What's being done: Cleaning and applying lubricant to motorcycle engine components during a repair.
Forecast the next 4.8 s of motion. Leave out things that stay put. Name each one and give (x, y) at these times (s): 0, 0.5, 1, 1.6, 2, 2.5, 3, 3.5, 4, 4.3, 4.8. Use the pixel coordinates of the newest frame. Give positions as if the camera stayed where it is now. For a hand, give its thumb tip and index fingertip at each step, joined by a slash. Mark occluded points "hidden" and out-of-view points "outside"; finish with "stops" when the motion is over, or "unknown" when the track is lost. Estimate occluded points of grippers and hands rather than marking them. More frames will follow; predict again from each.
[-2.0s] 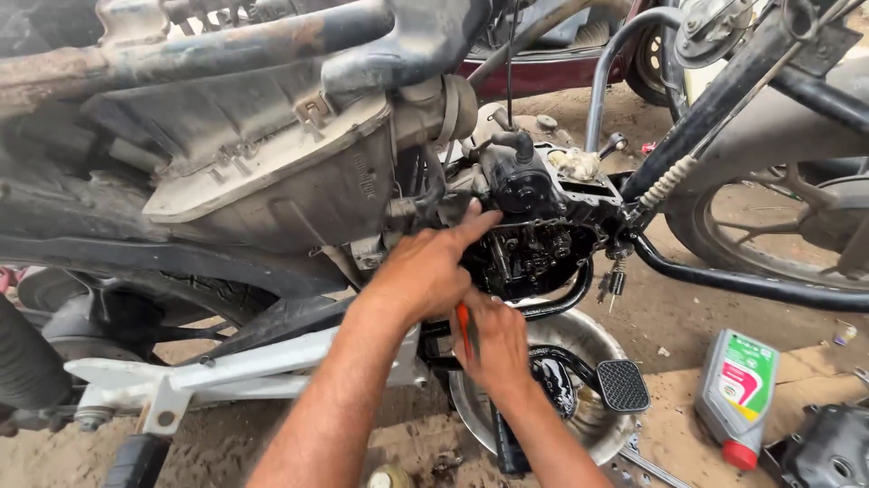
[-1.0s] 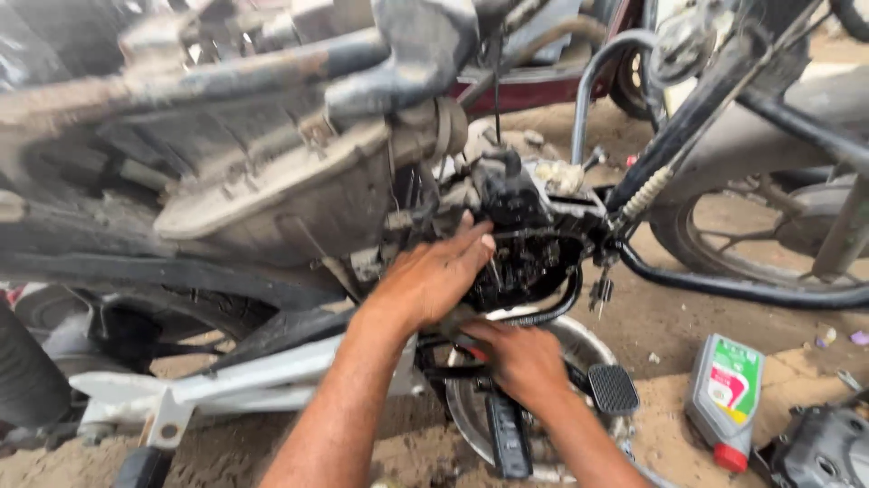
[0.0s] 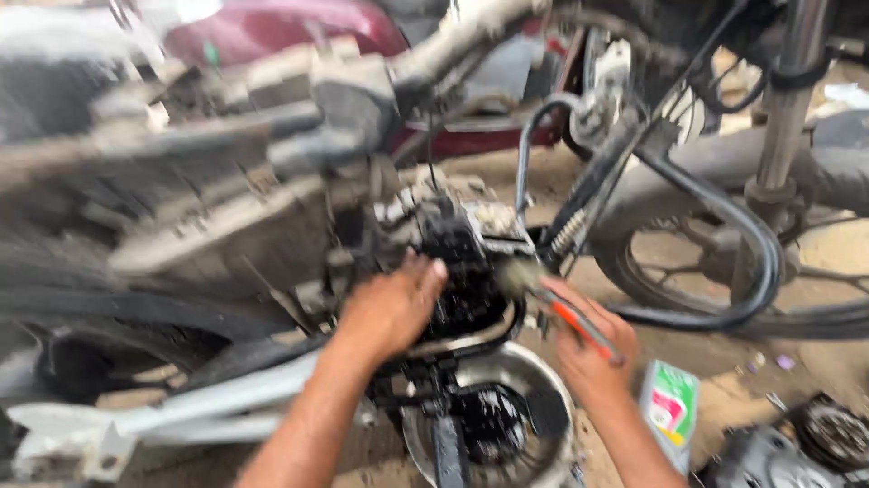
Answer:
orange-handled paintbrush: (559, 309) (522, 463) (553, 439) (587, 414) (539, 311) (545, 313) (533, 231) (569, 225) (532, 196) (526, 182) (506, 161)
left hand: (439, 276)/(424, 260) (429, 277)/(431, 267) (422, 273)/(428, 267) (422, 275)/(430, 268) (430, 278)/(430, 266) (438, 233)/(441, 201) (449, 230)/(452, 228) (445, 232)/(450, 233) (455, 241)/(450, 207) stops
right hand: (555, 308)/(545, 281) outside/(539, 470) (479, 434)/(482, 422) (565, 410)/(560, 393) (524, 313)/(521, 285) (526, 310)/(525, 282) (523, 242)/(518, 222) (544, 241)/(537, 226) (508, 219)/(508, 202) (493, 198)/(490, 178) (495, 184)/(487, 169)

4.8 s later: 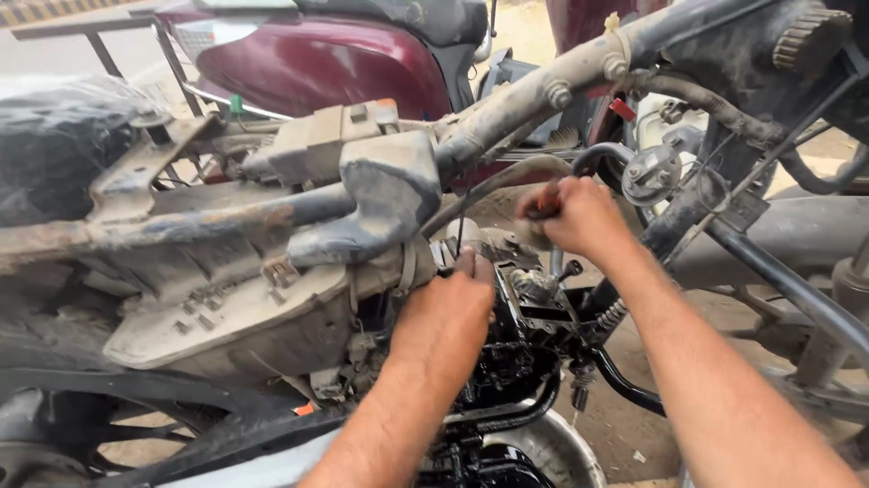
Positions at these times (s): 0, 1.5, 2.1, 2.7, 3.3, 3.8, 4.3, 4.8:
orange-handled paintbrush: (542, 213) (690, 465) (615, 459) (581, 456) (557, 261) (554, 202) (529, 234) (564, 232)
left hand: (479, 311)/(474, 276) (479, 304)/(481, 279) (469, 294)/(469, 265) (468, 296)/(472, 276) (470, 308)/(476, 284) (473, 318)/(475, 285) (470, 308)/(474, 285) (469, 309)/(474, 281)
right hand: (527, 237)/(519, 220) (624, 463)/(622, 431) (545, 449)/(544, 432) (561, 463)/(561, 442) (533, 279)/(536, 254) (517, 230)/(515, 211) (522, 246)/(506, 235) (551, 252)/(537, 237)

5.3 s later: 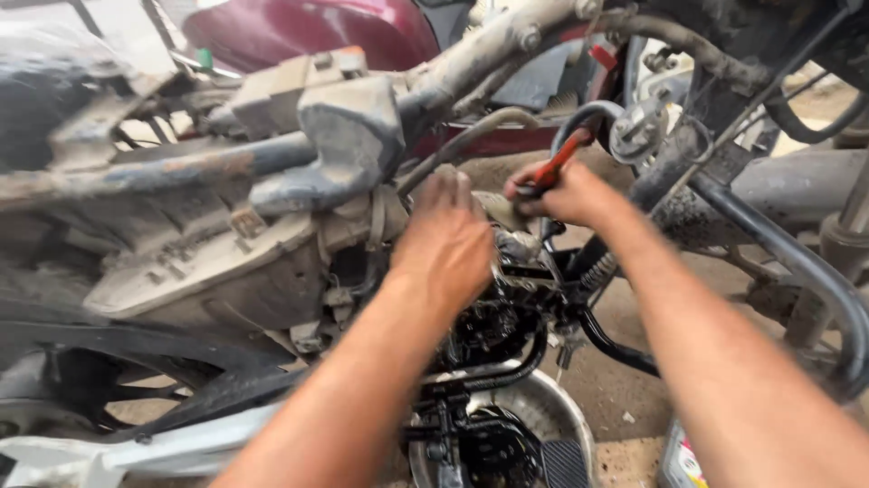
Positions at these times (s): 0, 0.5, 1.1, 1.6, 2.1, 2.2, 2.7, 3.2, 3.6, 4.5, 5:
orange-handled paintbrush: (535, 184) (528, 195) (538, 185) (540, 186) (527, 181) (516, 186) (494, 162) (487, 151) outside (639, 470) (620, 449)
left hand: (469, 234)/(456, 213) (481, 192)/(470, 205) (487, 159)/(476, 168) (483, 156)/(470, 170) (480, 158)/(466, 161) (480, 154)/(465, 160) (475, 150)/(452, 149) (461, 163)/(453, 149) (477, 152)/(468, 161) (486, 155)/(482, 180) (481, 161)/(469, 180)
right hand: (513, 213)/(499, 195) (512, 214)/(495, 196) (520, 207)/(507, 186) (520, 209)/(508, 190) (516, 207)/(503, 190) (501, 203)/(490, 185) (487, 189)/(481, 164) (470, 166)/(479, 156) outside/(638, 484) unknown

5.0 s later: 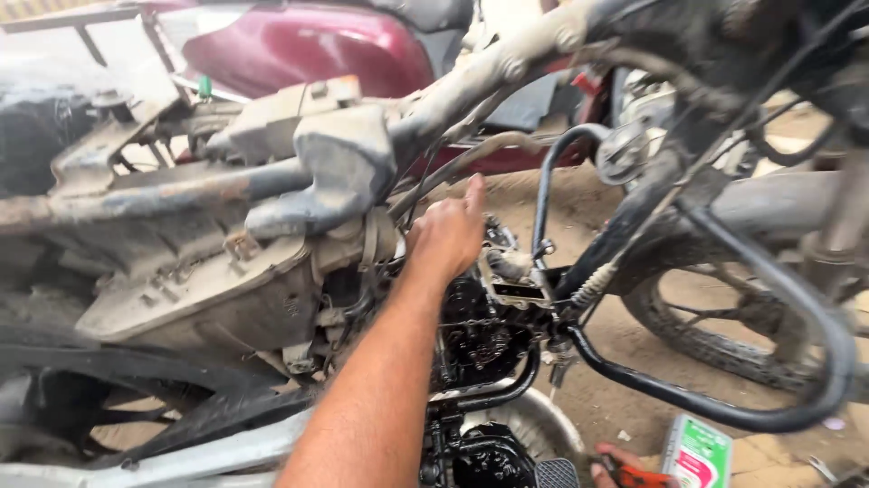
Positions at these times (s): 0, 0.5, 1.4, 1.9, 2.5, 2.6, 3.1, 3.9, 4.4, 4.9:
orange-handled paintbrush: (627, 474) (591, 291) (607, 288) (635, 246) (579, 213) (588, 219) (560, 179) (524, 198) (549, 175) (517, 191)
left hand: (477, 183)/(467, 201) (475, 178)/(463, 212) (537, 251)/(559, 225) (531, 289)/(565, 260) (514, 257)/(561, 220) (512, 254)/(551, 222) (509, 253)/(547, 227) (479, 205)/(485, 161) (475, 184)/(472, 156) (475, 167)/(466, 161)
right hand: (596, 456)/(604, 441) (553, 289)/(560, 281) (583, 293)/(592, 273) (597, 258)/(620, 234) (558, 233)/(564, 214) (551, 241)/(558, 220) (538, 222)/(533, 200) (513, 221)/(507, 201) (520, 201)/(522, 182) (493, 218)/(500, 197)

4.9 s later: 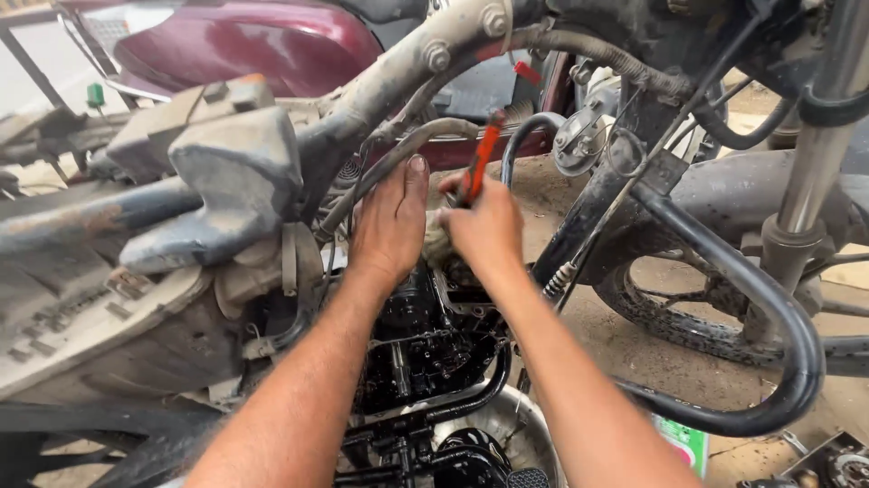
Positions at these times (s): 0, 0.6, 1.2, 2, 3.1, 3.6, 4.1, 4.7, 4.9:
orange-handled paintbrush: (466, 187) (439, 175) (483, 171) (448, 186) (508, 394) (533, 445) (544, 466) (563, 283) (554, 289)
left hand: (415, 164)/(409, 157) (415, 164)/(410, 149) (418, 158)/(410, 151) (420, 162)/(420, 154) (440, 172)/(436, 176) (489, 256)/(493, 227) (492, 251)/(497, 222) (475, 274)/(505, 203) (461, 242)/(501, 196)
right hand: (442, 219)/(448, 195) (431, 202)/(430, 176) (471, 215)/(460, 195) (433, 220)/(430, 201) (477, 431)/(504, 364) unknown

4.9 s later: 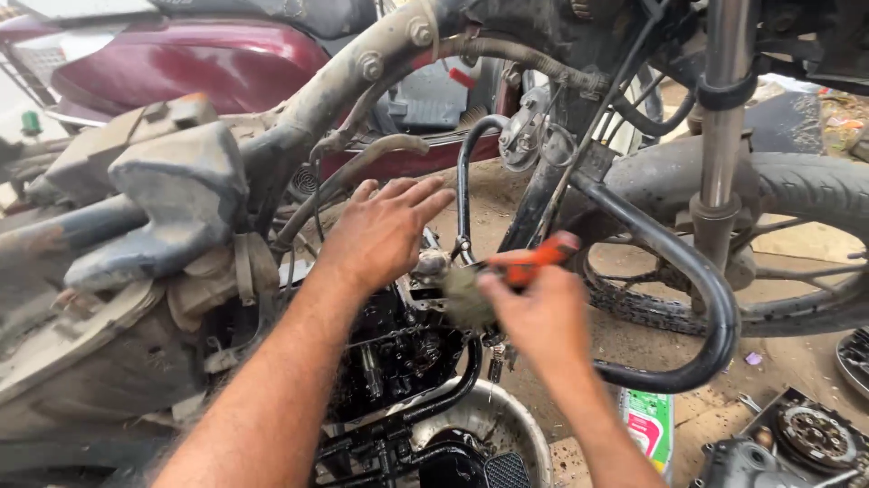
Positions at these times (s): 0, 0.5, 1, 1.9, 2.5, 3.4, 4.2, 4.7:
orange-handled paintbrush: (508, 272) (472, 387) (456, 415) outside (558, 462) (497, 459) (450, 432) (457, 400)
left hand: (418, 237)/(452, 190) (427, 239)/(422, 187) (308, 413)/(337, 335) (320, 416)/(339, 332) (305, 426)/(342, 333) (322, 427)/(338, 328) (319, 427)/(335, 337) (315, 429)/(337, 334)
right hand: (486, 282)/(495, 263) (476, 381)/(456, 353) (466, 424)/(445, 390) outside (531, 455)/(530, 441) (487, 461)/(485, 442) (457, 439)/(445, 435) (440, 398)/(448, 390)

